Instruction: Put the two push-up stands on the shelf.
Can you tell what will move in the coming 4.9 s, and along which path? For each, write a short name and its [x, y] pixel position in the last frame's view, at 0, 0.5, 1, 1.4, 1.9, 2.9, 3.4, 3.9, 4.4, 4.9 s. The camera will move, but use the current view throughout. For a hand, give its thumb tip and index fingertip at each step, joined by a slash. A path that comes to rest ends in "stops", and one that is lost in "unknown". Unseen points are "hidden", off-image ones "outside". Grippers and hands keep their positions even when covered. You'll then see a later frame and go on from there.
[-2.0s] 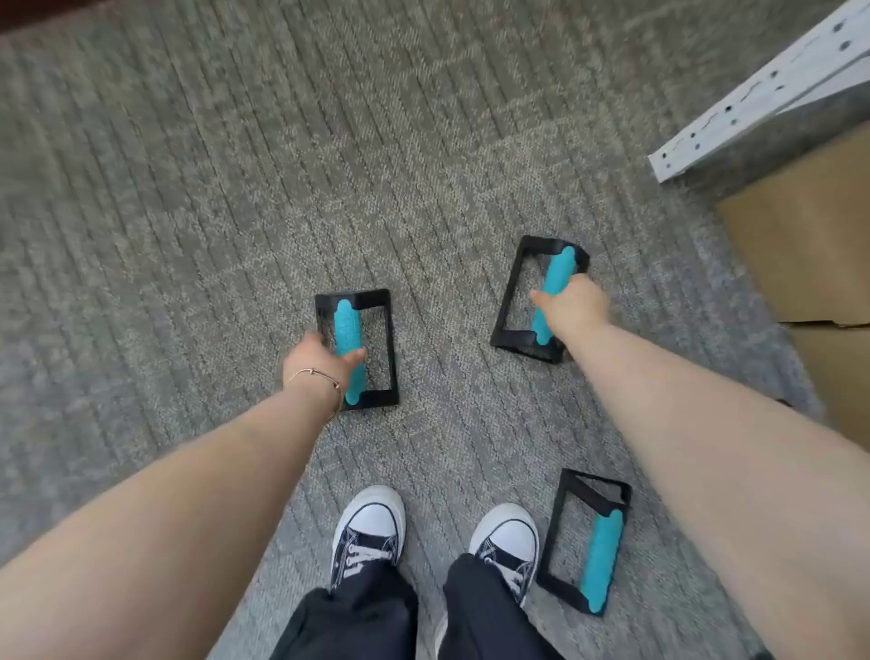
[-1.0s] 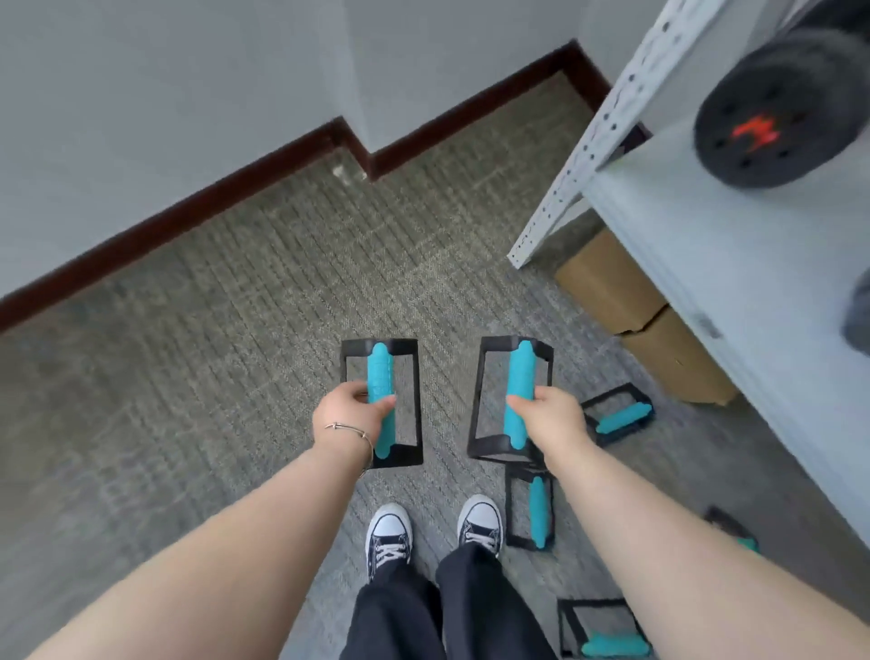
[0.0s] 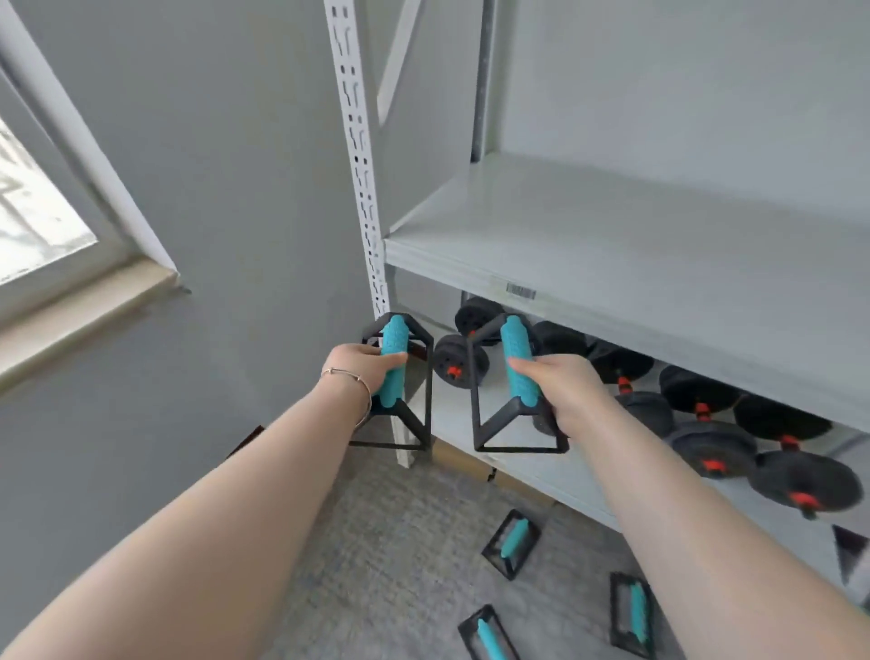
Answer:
black push-up stand with teal grip: [396, 381] [463, 266] [494, 193] [500, 198] [500, 203] [488, 201] stops
black push-up stand with teal grip: [518, 382] [578, 275] [592, 221] [583, 217] [579, 223] [565, 218] stops
left hand: [409, 350]/[394, 353] [484, 220]/[466, 227] [506, 155]/[497, 162] [511, 160]/[501, 170] [505, 163]/[498, 178] [495, 318]/[484, 305] [504, 454]/[497, 437] [499, 536]/[489, 516] [499, 565]/[489, 547] [510, 553]/[501, 542]
right hand: [504, 359]/[516, 366] [579, 235]/[583, 250] [577, 184]/[588, 191] [568, 177]/[578, 186] [572, 182]/[578, 199] [576, 337]/[584, 313] [568, 486]/[579, 466] [530, 578]/[545, 570] [503, 636]/[519, 626] [487, 640]/[497, 633]

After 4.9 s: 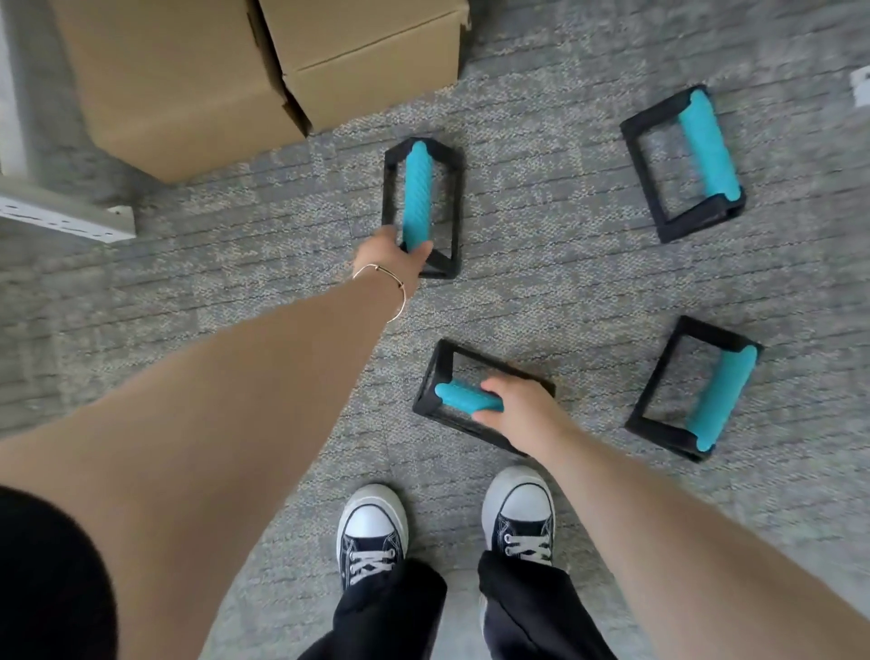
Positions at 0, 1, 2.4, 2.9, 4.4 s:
black push-up stand with teal grip: [421, 207] [379, 267] hidden hidden hidden
black push-up stand with teal grip: [483, 397] [548, 429] hidden hidden hidden
left hand: [427, 239]/[400, 234] [396, 279]/[375, 274] unknown
right hand: [473, 412]/[482, 380] [531, 440]/[544, 425] unknown

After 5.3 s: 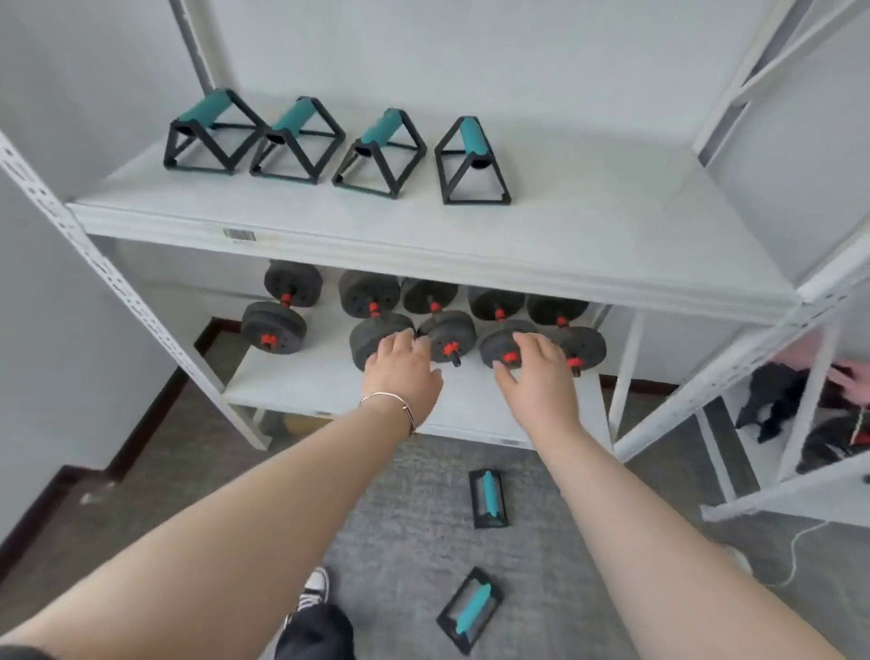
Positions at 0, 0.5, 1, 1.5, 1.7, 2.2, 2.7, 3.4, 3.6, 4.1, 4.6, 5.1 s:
black push-up stand with teal grip: [470, 610] [470, 610] [470, 610] [470, 610] [470, 610] [470, 611] [466, 615] [446, 538] [438, 477] [511, 310] [565, 203] [563, 182]
black push-up stand with teal grip: [488, 498] [488, 498] [488, 498] [488, 498] [488, 498] [490, 498] [505, 535] [521, 491] [530, 439] [621, 284] [659, 200] [647, 185]
left hand: [435, 363]/[422, 333] [442, 501]/[426, 479] [470, 571]/[450, 545] [485, 608]/[465, 585] [484, 606]/[467, 586] [484, 602]/[475, 598] [477, 592]/[468, 601] [460, 497]/[452, 521] [459, 434]/[452, 460] [558, 242]/[538, 282] [616, 134]/[591, 164] [603, 120]/[584, 140]
right hand: [499, 358]/[518, 332] [518, 492]/[532, 475] [516, 530]/[525, 517] [508, 542]/[515, 533] [499, 533]/[508, 526] [486, 514]/[497, 523] [507, 550]/[517, 556] [543, 517]/[554, 522] [560, 461]/[568, 470] [678, 296]/[673, 316] [707, 184]/[703, 216] [675, 162]/[687, 180]

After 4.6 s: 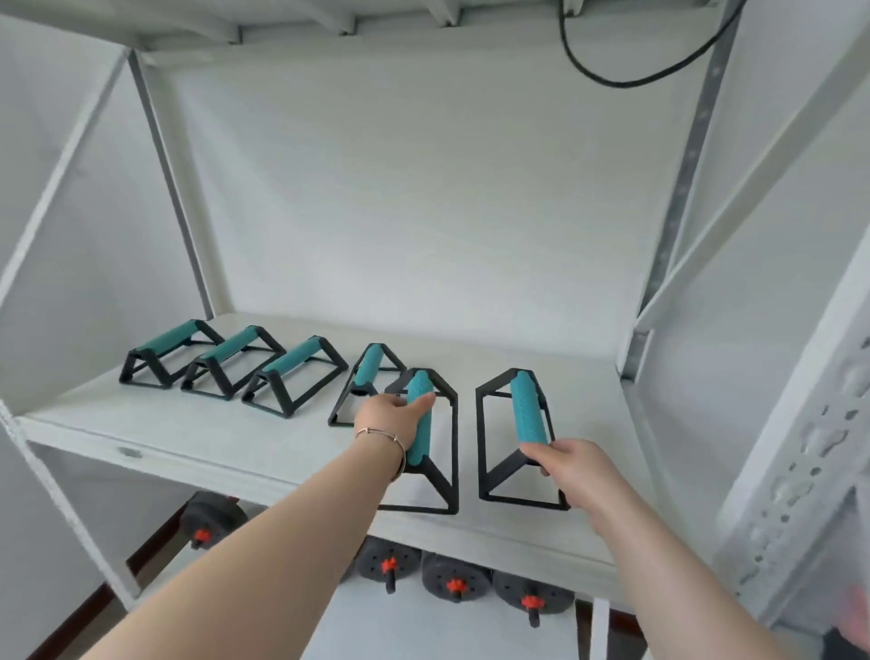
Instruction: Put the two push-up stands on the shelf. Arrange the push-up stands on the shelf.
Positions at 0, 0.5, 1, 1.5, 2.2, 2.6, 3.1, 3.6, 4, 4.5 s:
black push-up stand with teal grip: [171, 354] [171, 354] [171, 354] [171, 354] [171, 354] [171, 354] [171, 354] [178, 352] [181, 334] [208, 318]
black push-up stand with teal grip: [232, 362] [232, 362] [232, 362] [232, 362] [232, 362] [232, 362] [232, 362] [239, 358] [264, 341] [294, 326]
black push-up stand with teal grip: [417, 440] [452, 404] [460, 409] [459, 408] [463, 399] stops
black push-up stand with teal grip: [521, 438] [535, 408] [524, 407] [524, 410] [532, 403] stops
left hand: [434, 388]/[422, 411] [468, 359]/[456, 374] [465, 364]/[453, 376] [464, 367]/[448, 362] [354, 362]/[351, 348] [243, 348]/[238, 336] [182, 333]/[184, 324] [187, 336]/[183, 327] [185, 322]/[200, 315] [215, 312]/[231, 301]
right hand: [523, 441]/[540, 469] [533, 402]/[549, 419] [523, 403]/[533, 417] [514, 382]/[535, 378] [412, 370]/[422, 350] [296, 349]/[310, 331] [204, 332]/[232, 328] [230, 341]/[247, 338] [260, 325]/[268, 322] [292, 315]/[297, 307]

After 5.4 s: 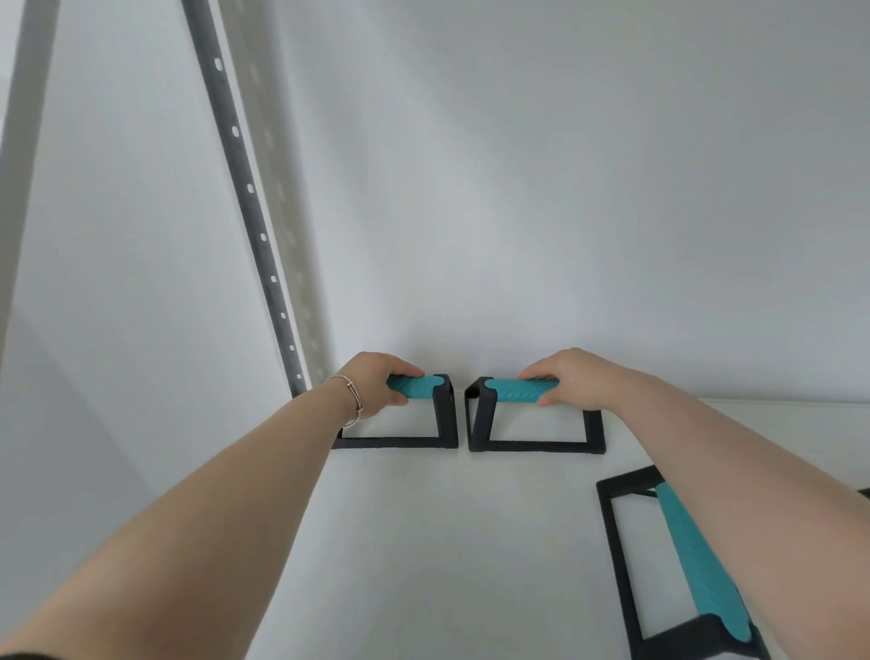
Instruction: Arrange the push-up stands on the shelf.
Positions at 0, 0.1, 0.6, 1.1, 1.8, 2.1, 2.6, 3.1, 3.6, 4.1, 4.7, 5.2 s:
black push-up stand with teal grip: [687, 565] [687, 565] [687, 565] [687, 565] [687, 565] [687, 565] [687, 565] [699, 581] [648, 588] [453, 534] [372, 504] [380, 502]
black push-up stand with teal grip: [844, 564] [844, 564] [844, 564] [844, 564] [844, 564] [844, 564] [844, 564] [846, 579] [808, 570] [672, 525] [571, 503] [561, 498]
left hand: [401, 399]/[420, 373] [401, 399]/[420, 374] [403, 398]/[424, 374] [404, 394]/[426, 370] [411, 406]/[422, 366] [480, 415]/[482, 375] [737, 511]/[685, 459] [720, 543]/[670, 525] [654, 553]/[639, 529] [456, 511]/[470, 468] [370, 481]/[391, 447] [381, 474]/[402, 442]
right hand: [543, 399]/[521, 377] [543, 400]/[521, 380] [543, 401]/[520, 380] [542, 397]/[521, 374] [546, 408]/[540, 376] [605, 409]/[610, 381] [814, 497]/[826, 471] [832, 537]/outside [812, 545]/[804, 514] [666, 510]/[640, 474] [560, 491]/[542, 461] [554, 481]/[534, 452]

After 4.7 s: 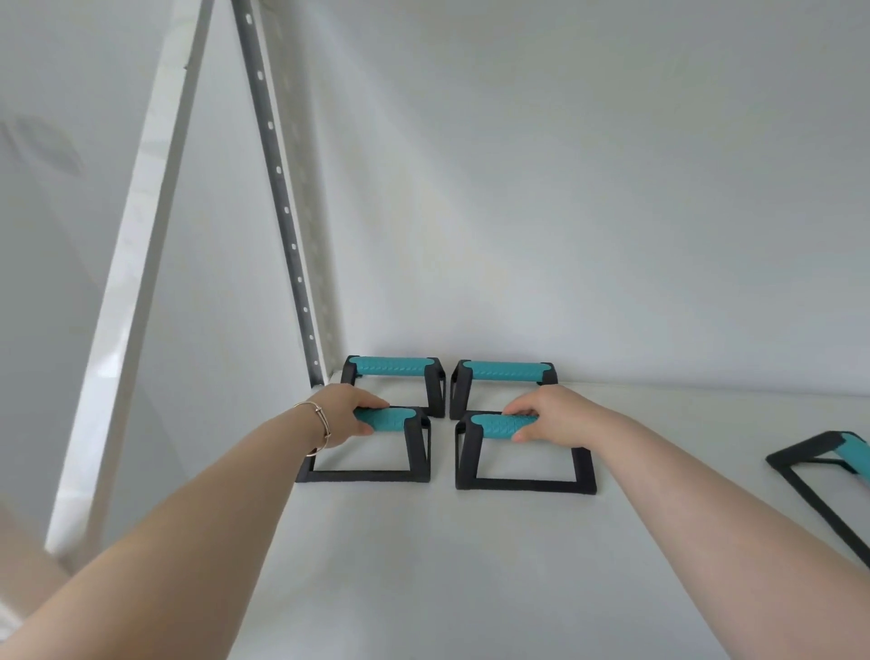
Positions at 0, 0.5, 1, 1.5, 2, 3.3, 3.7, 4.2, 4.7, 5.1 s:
black push-up stand with teal grip: [367, 444] [379, 443] [388, 441] [388, 440] [387, 441] [393, 436] [388, 433] [364, 431] stops
black push-up stand with teal grip: [828, 483] [828, 483] [828, 483] [828, 483] [828, 483] [828, 483] [828, 483] [828, 483] [828, 483] [843, 512]
left hand: [366, 427]/[385, 405] [375, 422]/[393, 401] [384, 421]/[400, 400] [383, 422]/[399, 400] [381, 421]/[399, 400] [383, 417]/[400, 395] [409, 419]/[409, 386] [586, 438]/[570, 386] [848, 462]/[835, 406] outside
right hand: [515, 438]/[504, 418] [510, 431]/[498, 412] [509, 430]/[497, 412] [505, 429]/[493, 413] [507, 428]/[494, 413] [506, 423]/[497, 402] [506, 425]/[511, 394] [719, 435]/[736, 399] outside outside

